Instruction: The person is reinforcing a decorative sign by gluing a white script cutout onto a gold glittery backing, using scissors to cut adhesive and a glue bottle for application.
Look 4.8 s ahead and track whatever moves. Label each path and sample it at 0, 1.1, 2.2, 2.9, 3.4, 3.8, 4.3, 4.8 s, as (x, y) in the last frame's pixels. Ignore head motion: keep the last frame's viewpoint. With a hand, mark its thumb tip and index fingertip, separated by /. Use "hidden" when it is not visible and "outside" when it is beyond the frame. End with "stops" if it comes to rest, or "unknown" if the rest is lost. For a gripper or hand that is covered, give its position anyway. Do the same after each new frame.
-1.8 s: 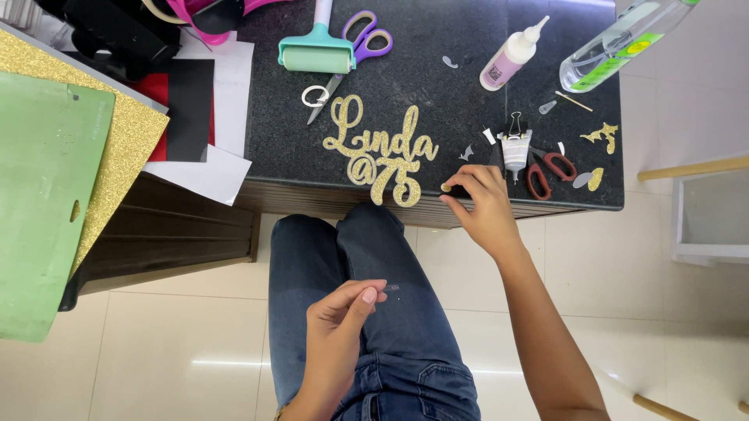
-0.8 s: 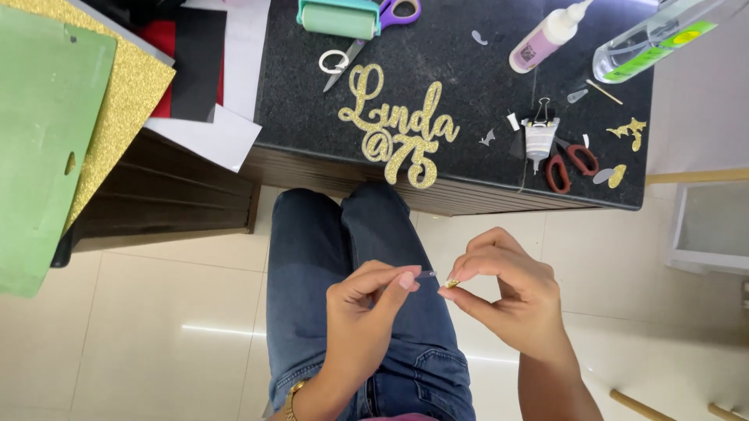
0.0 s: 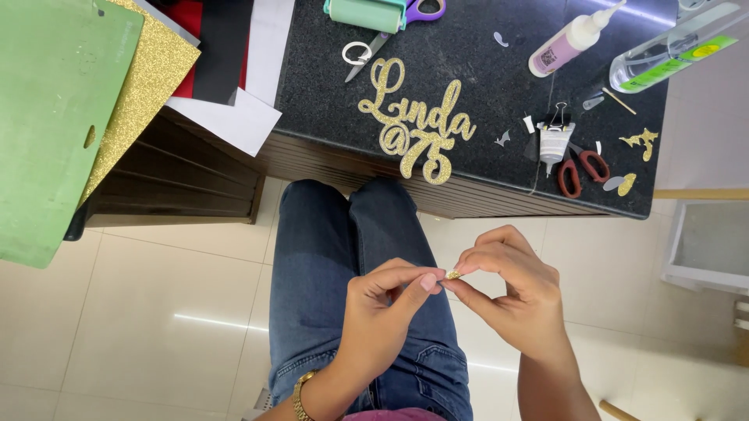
small gold and white paper dot: (453, 275) (453, 272) (463, 329) (466, 325) (488, 293) (483, 175) (476, 144) (476, 144)
small clear plastic strip: (445, 277) (445, 273) hidden hidden (468, 305) (470, 179) hidden hidden
left hand: (435, 278)/(445, 272) (432, 272)/(443, 265) (443, 327)/(454, 341) (438, 319)/(456, 337) (411, 316)/(407, 270) (381, 273)/(384, 239) (382, 210)/(385, 202) (408, 171)/(408, 176)
right hand: (442, 278)/(460, 273) (445, 277)/(464, 251) (466, 320)/(452, 335) (465, 316)/(456, 332) (487, 286)/(479, 296) (486, 175)/(483, 186) (499, 132)/(501, 131) (542, 148)/(556, 156)

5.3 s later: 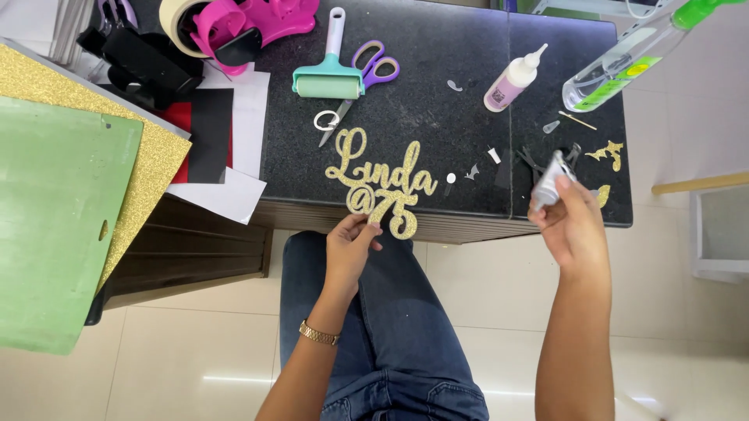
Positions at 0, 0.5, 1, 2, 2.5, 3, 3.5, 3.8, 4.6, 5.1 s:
gold glitter Linda @75 sign with white back: (382, 182) (376, 190) (386, 189) (336, 174) (299, 174) (337, 274) (367, 344) (377, 336) stops
silver glue tube with binder clip: (552, 181) (590, 239) (572, 230) (469, 190) (538, 194) (591, 291) (599, 415) (543, 406) (538, 409) (542, 404)
left hand: (378, 224)/(375, 214) (375, 235)/(376, 226) (344, 199)/(353, 195) (340, 201)/(355, 193) (293, 207)/(301, 208) (326, 280)/(324, 306) (377, 387)/(396, 372) (363, 371)/(388, 388) (363, 397)/(393, 398) (358, 393)/(391, 397)
right hand: (554, 176)/(550, 183) (604, 238)/(574, 236) (588, 231)/(559, 231) (468, 186)/(467, 183) (552, 192)/(537, 181) (618, 286)/(592, 268) (568, 377)/(544, 418) (510, 416)/(496, 356) (504, 404)/(496, 362) (509, 401)/(498, 359)

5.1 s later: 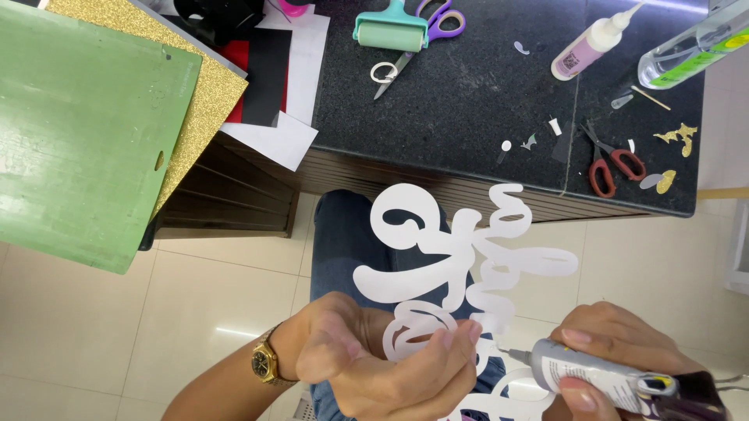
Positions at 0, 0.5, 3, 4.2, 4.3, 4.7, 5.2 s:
gold glitter Linda @75 sign with white back: (460, 281) (456, 278) (428, 139) stops
silver glue tube with binder clip: (606, 377) (615, 379) hidden outside outside outside outside
small white glue cap: (555, 126) (555, 126) (571, 128) (652, 355) (652, 355) (652, 353) (650, 349)
left hand: (433, 335)/(462, 345) (425, 323)/(451, 343) (569, 118)/(566, 125) (667, 367)/(651, 338) (666, 368)/(651, 339) (667, 367)/(649, 341) (663, 362)/(645, 335)
right hand: (568, 370)/(559, 328) (574, 379)/(566, 327) outside outside outside outside outside/(746, 343)

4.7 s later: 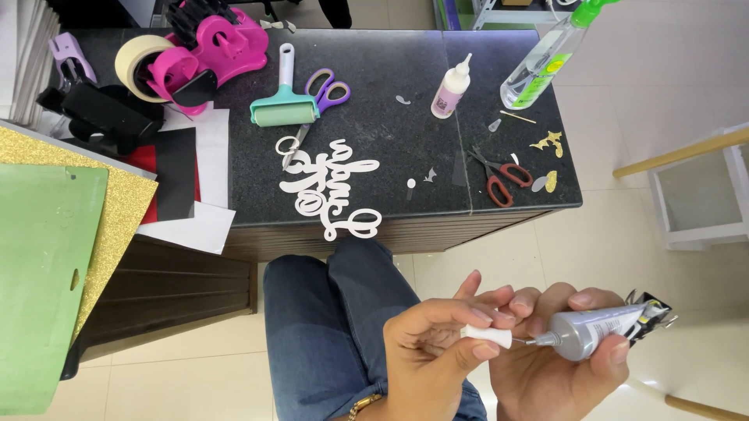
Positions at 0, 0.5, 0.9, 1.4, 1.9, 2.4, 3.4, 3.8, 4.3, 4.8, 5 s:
silver glue tube with binder clip: (597, 327) (593, 323) (594, 324) (571, 332) (542, 299) (524, 305) (500, 295) (485, 289) (495, 286) (482, 283) (461, 276)
small white glue cap: (488, 336) (486, 332) (487, 333) (498, 337) (491, 313) (468, 316) (468, 323) (448, 294) (464, 314) (449, 295) (441, 282)
left hand: (496, 344)/(483, 325) (490, 341)/(480, 321) (493, 343)/(481, 324) (507, 374)/(487, 302) (480, 315)/(480, 309) (465, 316)/(464, 334) (464, 323)/(472, 346) (443, 296)/(445, 299) (462, 314)/(471, 334) (437, 299)/(439, 291) (427, 286)/(433, 277)
right hand: (619, 342)/(575, 309) (614, 338)/(572, 304) (613, 339)/(573, 307) (580, 347)/(551, 311) (536, 308)/(515, 290) (509, 308)/(503, 291) (484, 305)/(481, 302) (466, 284)/(469, 292) (482, 292)/(480, 296) (470, 277)/(472, 288) (453, 266)/(460, 290)

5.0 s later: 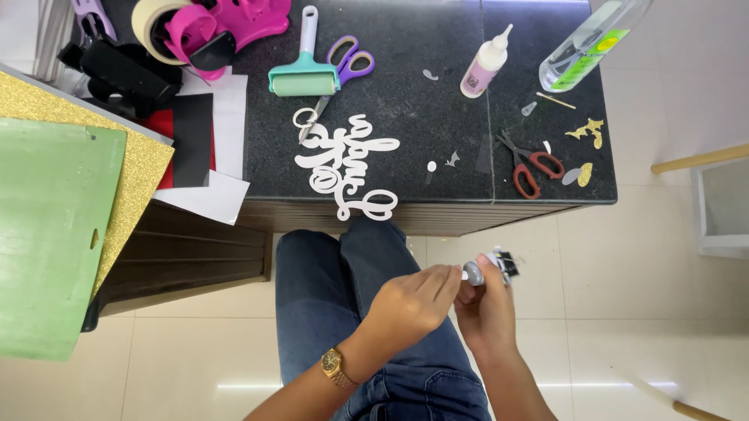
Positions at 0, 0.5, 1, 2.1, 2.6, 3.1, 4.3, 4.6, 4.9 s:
small gold and white paper dot: (431, 166) (431, 166) (431, 166) (433, 174) (428, 190) (389, 227) (397, 244) (391, 250) (392, 258)
silver glue tube with binder clip: (486, 270) (502, 273) (498, 172) (492, 131) stops
small white glue cap: (463, 275) (461, 284) (485, 210) (504, 153) stops
red-handled scissors: (528, 165) (528, 165) (528, 165) (528, 165) (528, 165) (528, 165) (528, 165) (533, 167) (544, 164)
left hand: (448, 278)/(455, 269) (457, 287)/(454, 308) (410, 279)/(399, 258) (388, 286)/(387, 273) (388, 258)/(385, 238) (400, 245)/(397, 237) (400, 248)/(403, 242) (396, 252)/(403, 244) (401, 260)/(409, 253)
right hand: (477, 258)/(482, 283) (486, 267)/(491, 277) (478, 185)/(494, 190) (434, 200)/(438, 175) (432, 193)/(435, 196) (398, 231)/(401, 230) (431, 235)/(439, 228) (533, 186)/(546, 164) (548, 175)/(560, 166)

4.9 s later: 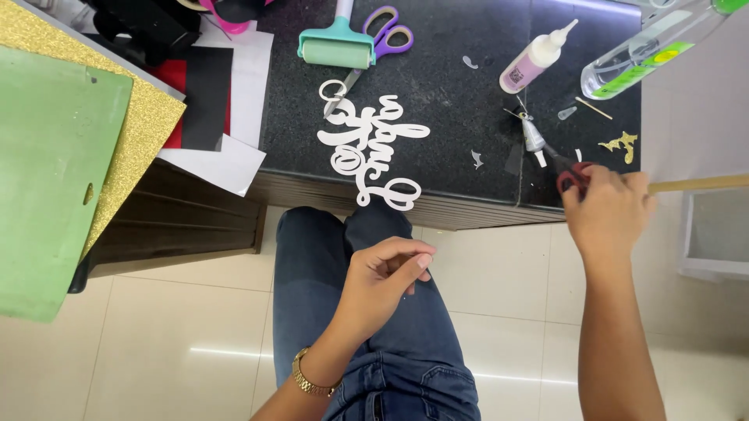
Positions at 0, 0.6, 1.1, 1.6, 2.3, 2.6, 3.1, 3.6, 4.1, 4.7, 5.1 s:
small gold and white paper dot: (426, 261) (448, 278) (451, 281) (453, 280) (446, 276) (427, 268) (421, 250) (426, 198) (393, 168) stops
red-handled scissors: (570, 173) (515, 307) (514, 310) (510, 308) (529, 287) (579, 175) (566, 180) (566, 180) (566, 180) hidden hidden
left hand: (426, 260)/(435, 254) (447, 281)/(443, 236) (450, 282)/(446, 241) (451, 283)/(448, 244) (444, 277)/(441, 246) (427, 264)/(430, 257) (417, 250)/(417, 243) (380, 209)/(377, 191) (371, 175)/(373, 158) (365, 168)/(371, 154) (360, 165)/(375, 155)
right hand: (573, 186)/(587, 178) (499, 327)/(508, 322) (500, 330)/(516, 328) (495, 328)/(509, 327) (529, 291)/(519, 289) (576, 189)/(597, 185) (440, 265)/(444, 245) (426, 201)/(426, 194) (399, 168)/(391, 160) (390, 162)/(385, 157) (391, 164)/(391, 158)

